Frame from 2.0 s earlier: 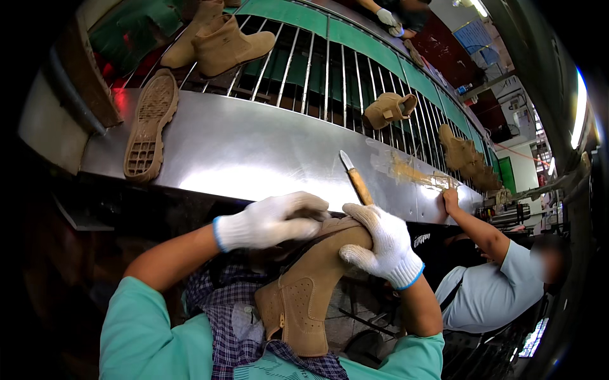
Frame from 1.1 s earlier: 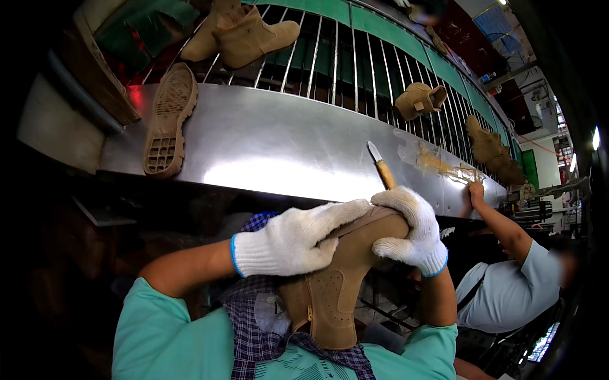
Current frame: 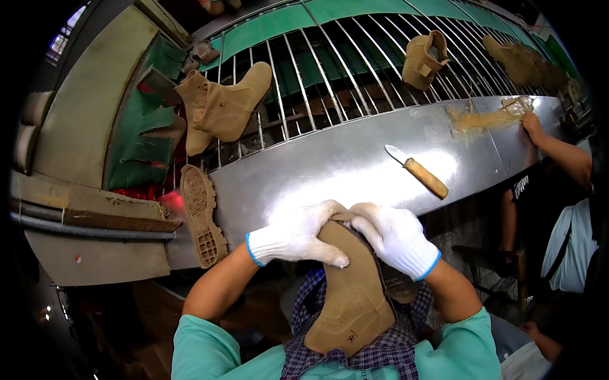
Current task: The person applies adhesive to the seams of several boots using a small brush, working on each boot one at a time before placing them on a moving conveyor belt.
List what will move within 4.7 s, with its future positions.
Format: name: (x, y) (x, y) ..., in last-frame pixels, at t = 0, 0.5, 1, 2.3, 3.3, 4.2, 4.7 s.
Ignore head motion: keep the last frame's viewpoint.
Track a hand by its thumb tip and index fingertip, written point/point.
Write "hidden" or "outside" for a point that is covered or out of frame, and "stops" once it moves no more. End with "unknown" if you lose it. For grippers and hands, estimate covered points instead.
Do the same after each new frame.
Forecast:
tan suede boot with treaded sole: (354, 290) (351, 296) (345, 292) (306, 329) (259, 241) (306, 182) (355, 198)
left hand: (345, 265)/(341, 219) (353, 243)/(356, 216) (317, 202)/(331, 200) (289, 236)/(312, 211) (271, 315)/(228, 212) (319, 246)/(272, 150) (349, 261)/(314, 163)
right hand: (357, 221)/(356, 209) (381, 268)/(379, 231) (365, 300)/(376, 253) (316, 325)/(325, 231) (406, 156)/(329, 118) (355, 199)/(314, 135) (372, 215)/(356, 176)

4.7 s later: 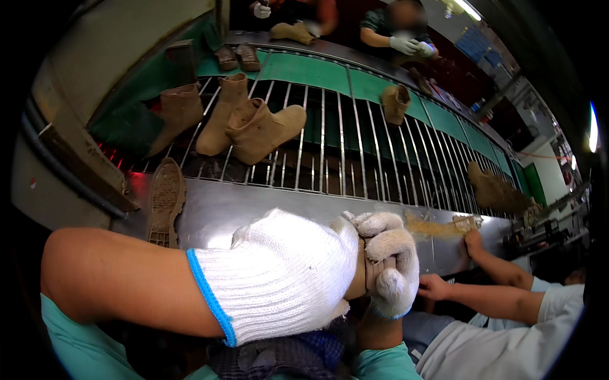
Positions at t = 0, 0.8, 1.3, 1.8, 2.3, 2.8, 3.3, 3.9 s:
tan suede boot with treaded sole: (362, 269) (265, 241) (255, 239) (248, 238) (259, 236) stops
wooden-handled knife: hidden (386, 235) (326, 237) (281, 243) (290, 258) (323, 221) (274, 246) (289, 238)
left hand: (343, 309)/(334, 234) (237, 255)/(217, 257) (247, 259)/(229, 200) (244, 252)/(232, 207) (244, 249)/(234, 207) (248, 244)/(247, 209) (244, 243)/(254, 214) (246, 243)/(258, 218)
right hand: (375, 283)/(368, 256) (375, 239)/(377, 230) (293, 244)/(313, 237) (242, 236)/(270, 241) (263, 252)/(284, 250) (295, 224)/(320, 224) (262, 256)/(282, 253) (286, 242)/(306, 241)

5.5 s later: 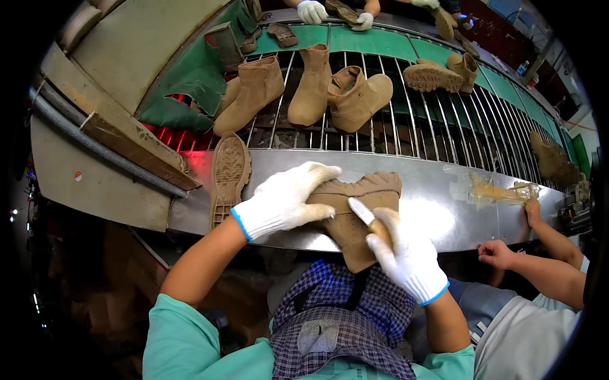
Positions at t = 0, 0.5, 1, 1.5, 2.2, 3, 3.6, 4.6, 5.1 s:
tan suede boot with treaded sole: (352, 214) (357, 217) (359, 223) (360, 220) (350, 218) (352, 215) (334, 208) (330, 201) (316, 278)
wooden-handled knife: (373, 223) (386, 216) (375, 206) (400, 215) (378, 201) (385, 211) (394, 221) (412, 175) (419, 199)
left hand: (330, 215)/(331, 171) (330, 216)/(338, 183) (356, 216)/(367, 165) (373, 216)/(383, 159) (366, 198)/(372, 156) (367, 209)/(377, 182) (340, 166)/(349, 153) (287, 213)/(257, 171) (323, 256)/(318, 200)
right hand: (372, 237)/(382, 210) (385, 222)/(394, 214) (374, 210)/(387, 212) (401, 222)/(401, 227) (374, 206)/(385, 213) (382, 215)/(390, 214) (390, 233)/(398, 225) (402, 174)/(410, 156) (311, 268)/(338, 189)

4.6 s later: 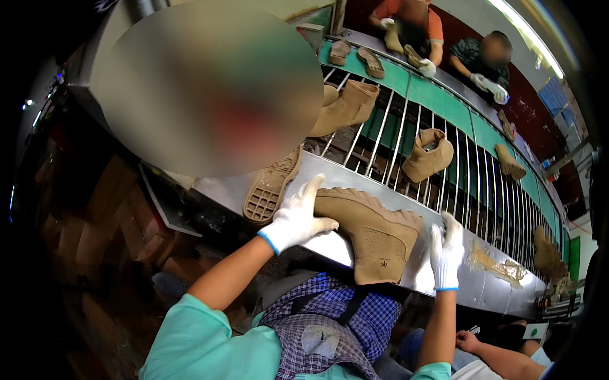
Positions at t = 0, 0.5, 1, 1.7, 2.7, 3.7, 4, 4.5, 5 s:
tan suede boot with treaded sole: (371, 230) (351, 293) (342, 296) (392, 267) (488, 182) stops
wooden-handled knife: (442, 233) (440, 253) stops
tan suede boot without outsole: (427, 156) (427, 156) (427, 156) (427, 156) (441, 156) (393, 149) (384, 192) (378, 249) (397, 275)
left hand: (332, 227)/(319, 178) (368, 275)/(375, 226) (362, 264)/(363, 225) (370, 213)/(368, 190) (402, 172)/(397, 150) (366, 164)/(366, 153) (356, 208)/(360, 192) (340, 300)/(344, 265) (362, 313)/(377, 319)
right hand: (433, 229)/(444, 217) (352, 281)/(390, 223) (351, 272)/(379, 237) (409, 266)/(386, 251) (429, 174)/(428, 172) (427, 179)/(416, 169) (425, 216)/(420, 198) (407, 260)/(387, 239) (424, 259)/(384, 239)

